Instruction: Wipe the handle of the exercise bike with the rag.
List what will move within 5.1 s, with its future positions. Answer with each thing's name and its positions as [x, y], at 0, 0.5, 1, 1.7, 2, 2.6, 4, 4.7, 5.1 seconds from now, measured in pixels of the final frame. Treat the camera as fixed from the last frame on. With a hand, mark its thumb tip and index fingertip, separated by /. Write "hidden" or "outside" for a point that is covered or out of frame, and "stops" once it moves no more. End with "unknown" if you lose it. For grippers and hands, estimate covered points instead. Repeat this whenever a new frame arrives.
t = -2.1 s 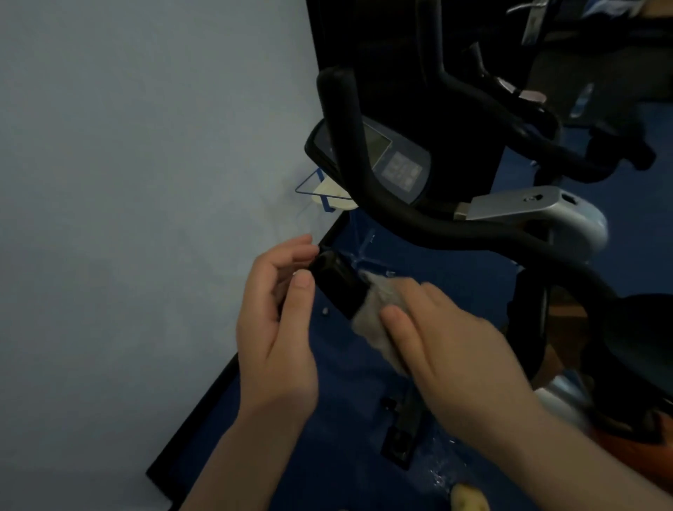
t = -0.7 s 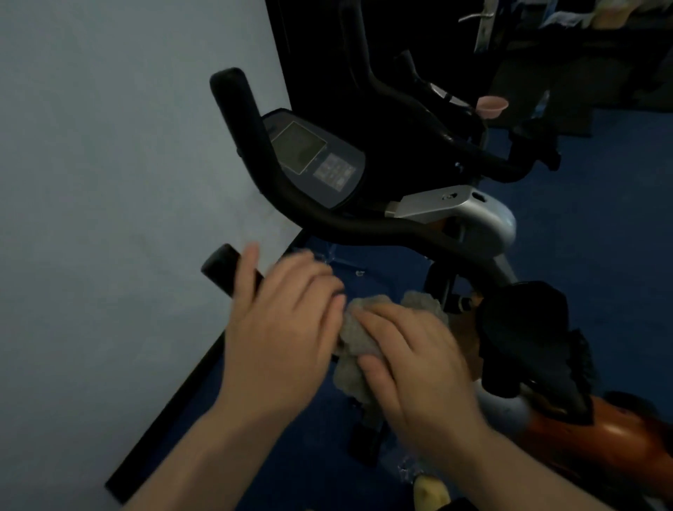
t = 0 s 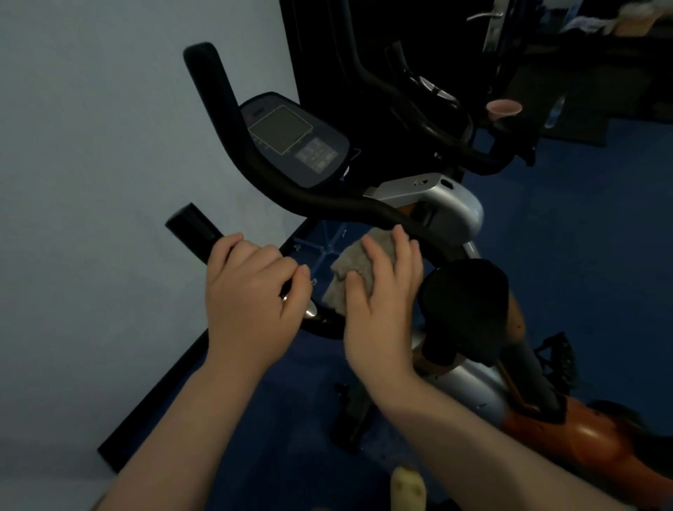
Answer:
grey rag: [357, 269] [352, 289] [350, 303] [439, 280] [417, 253] [350, 329] [360, 309] [348, 334] [345, 335]
left hand: [291, 257]/[286, 287] [288, 257]/[287, 287] [290, 257]/[289, 286] [322, 296]/[334, 271] [312, 309]/[308, 275] [306, 313]/[260, 271] [294, 247]/[304, 257] [296, 247]/[306, 258] [293, 244]/[310, 257]
right hand: [357, 267]/[367, 233] [326, 304]/[323, 277] [326, 314]/[323, 291] [449, 287]/[410, 276] [409, 236]/[382, 231] [328, 313]/[341, 332] [377, 328]/[341, 306] [341, 343]/[319, 322] [334, 354]/[329, 326]

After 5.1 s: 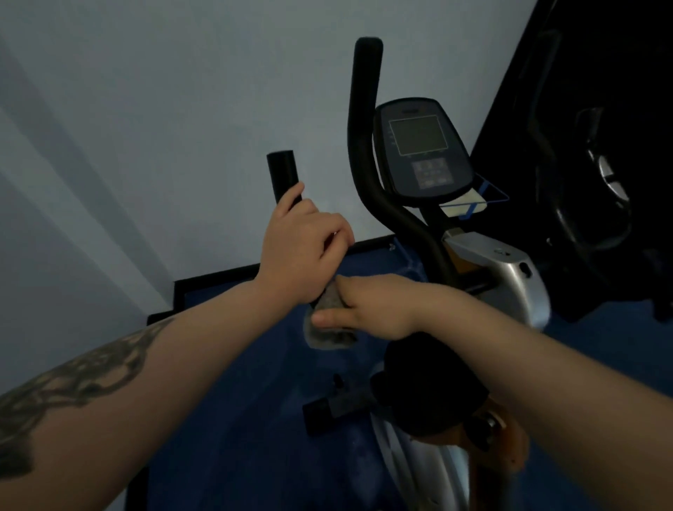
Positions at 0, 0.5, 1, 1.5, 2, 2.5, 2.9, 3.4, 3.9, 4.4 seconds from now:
grey rag: [330, 318] [326, 316] [348, 309] [333, 305] [343, 307] [376, 296] [494, 218] [447, 250] [445, 258] [438, 228]
left hand: [339, 223]/[347, 243] [329, 228]/[341, 246] [331, 235]/[343, 244] [308, 234]/[329, 234] [301, 243]/[321, 237] [332, 246]/[342, 251] [408, 260]/[404, 275] [401, 268]/[390, 283] [396, 267]/[388, 281] [392, 270]/[389, 283]
right hand: [308, 321]/[328, 304] [307, 312]/[327, 302] [340, 327]/[346, 305] [332, 325]/[339, 302] [339, 325]/[349, 306] [389, 317]/[374, 293] [499, 224]/[487, 234] [443, 280]/[444, 231] [455, 284]/[443, 241] [441, 233]/[433, 218]

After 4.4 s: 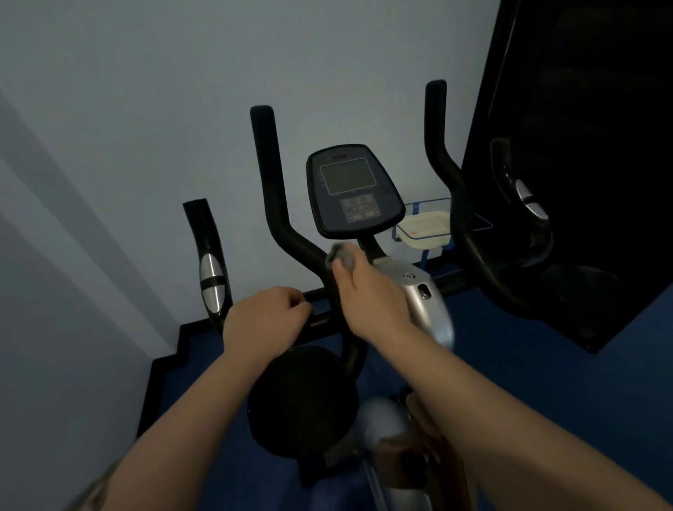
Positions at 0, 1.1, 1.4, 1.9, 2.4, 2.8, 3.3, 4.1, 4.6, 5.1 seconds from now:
grey rag: [341, 257] [265, 304] [271, 333] [269, 328] [253, 326] [217, 257] [218, 244] [180, 203] [222, 247] [243, 313]
left hand: [305, 298]/[306, 312] [230, 265]/[236, 235] [227, 267]/[231, 234] [227, 269]/[230, 235] [226, 264]/[224, 230] [170, 251]/[184, 225] [178, 261]/[189, 231] [159, 256]/[173, 231] [153, 262]/[173, 241] [204, 265]/[212, 235]
right hand: [337, 262]/[341, 249] [255, 315]/[240, 291] [263, 303]/[247, 301] [268, 345]/[285, 329] [245, 345]/[264, 326] [198, 257]/[220, 258] [201, 249]/[214, 245] [173, 204]/[178, 198] [195, 250]/[231, 237] [220, 341]/[225, 300]

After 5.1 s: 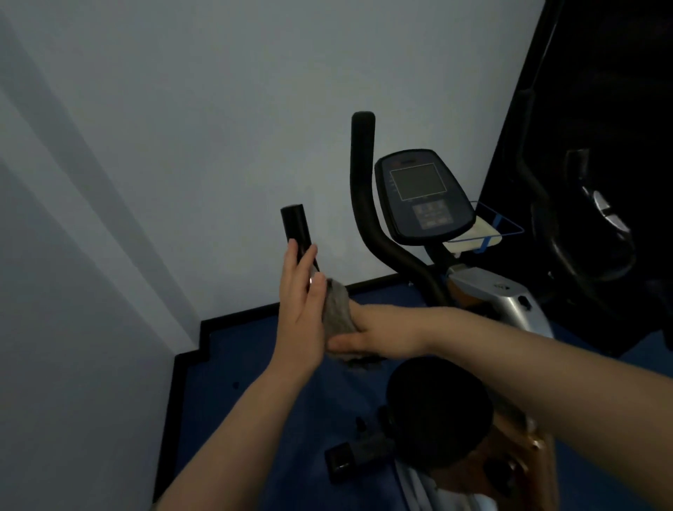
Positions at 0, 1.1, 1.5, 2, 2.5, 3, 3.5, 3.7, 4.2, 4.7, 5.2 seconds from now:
grey rag: [341, 319] [429, 276] [400, 257] [398, 261] [410, 270] [435, 293] [404, 273] [392, 215] [366, 199] [373, 159] [361, 132]
left hand: [318, 272]/[315, 241] [357, 282]/[363, 273] [345, 288]/[356, 280] [347, 286]/[357, 283] [348, 286]/[358, 286] [351, 284]/[359, 287] [345, 279]/[354, 269] [323, 220]/[330, 209] [300, 220]/[315, 205] stops
right hand: [326, 348]/[316, 305] [429, 285]/[431, 240] [403, 276]/[408, 229] [386, 240]/[395, 237] [413, 289]/[387, 258] [429, 315]/[408, 295] [412, 286]/[389, 244] [403, 226]/[389, 186] [379, 217]/[352, 177] [372, 181]/[361, 133] [359, 151]/[353, 96]

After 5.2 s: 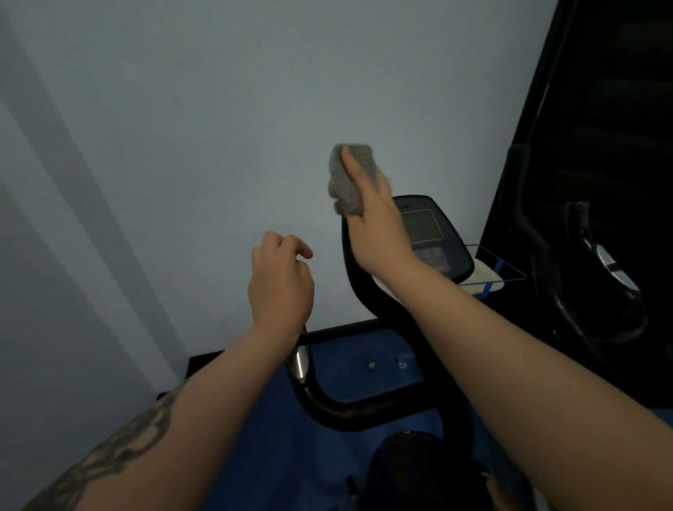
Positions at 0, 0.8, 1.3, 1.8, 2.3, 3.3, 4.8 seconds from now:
grey rag: [352, 179] [371, 263] [358, 279] [366, 297] [397, 310] [437, 359] [491, 382]
left hand: [285, 264]/[305, 255] [285, 261]/[305, 251] [299, 297]/[281, 233] [297, 298]/[280, 233] [291, 302]/[283, 234] [358, 347]/[372, 341] [349, 347]/[360, 346]
right hand: [350, 198]/[345, 144] [379, 266]/[344, 244] [348, 299]/[356, 237] [349, 295]/[372, 278] [369, 312]/[383, 286] [421, 366]/[422, 310] [486, 375]/[471, 357]

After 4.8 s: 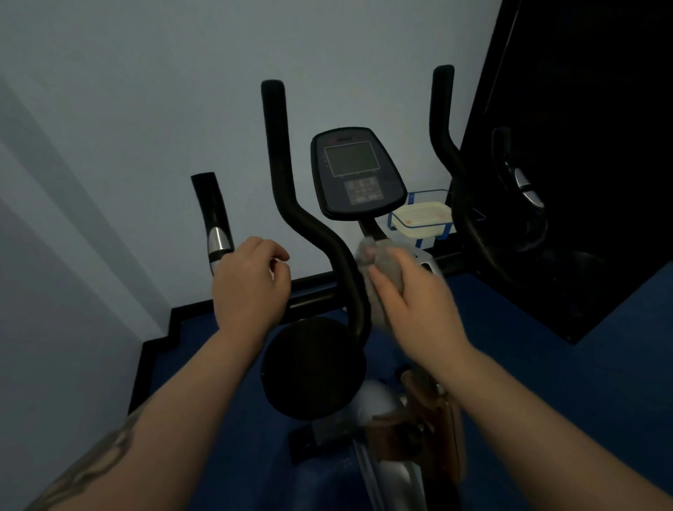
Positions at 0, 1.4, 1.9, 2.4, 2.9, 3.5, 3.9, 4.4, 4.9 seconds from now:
grey rag: [379, 274] [238, 310] [223, 287] [209, 231] [214, 265] [261, 313] [263, 318] [278, 317] [290, 297]
left hand: [272, 260]/[283, 259] [214, 241]/[221, 212] [201, 200]/[207, 164] [185, 183]/[207, 170] [186, 203]/[197, 168] [230, 242]/[251, 228] [226, 237]/[249, 222] [230, 247]/[240, 220] [258, 241]/[262, 224]
right hand: [371, 266]/[367, 257] [228, 320]/[259, 292] [207, 282]/[240, 269] [202, 212]/[224, 227] [199, 256]/[237, 253] [252, 310]/[263, 298] [236, 321]/[258, 307] [267, 330]/[267, 305] [280, 312]/[283, 301]

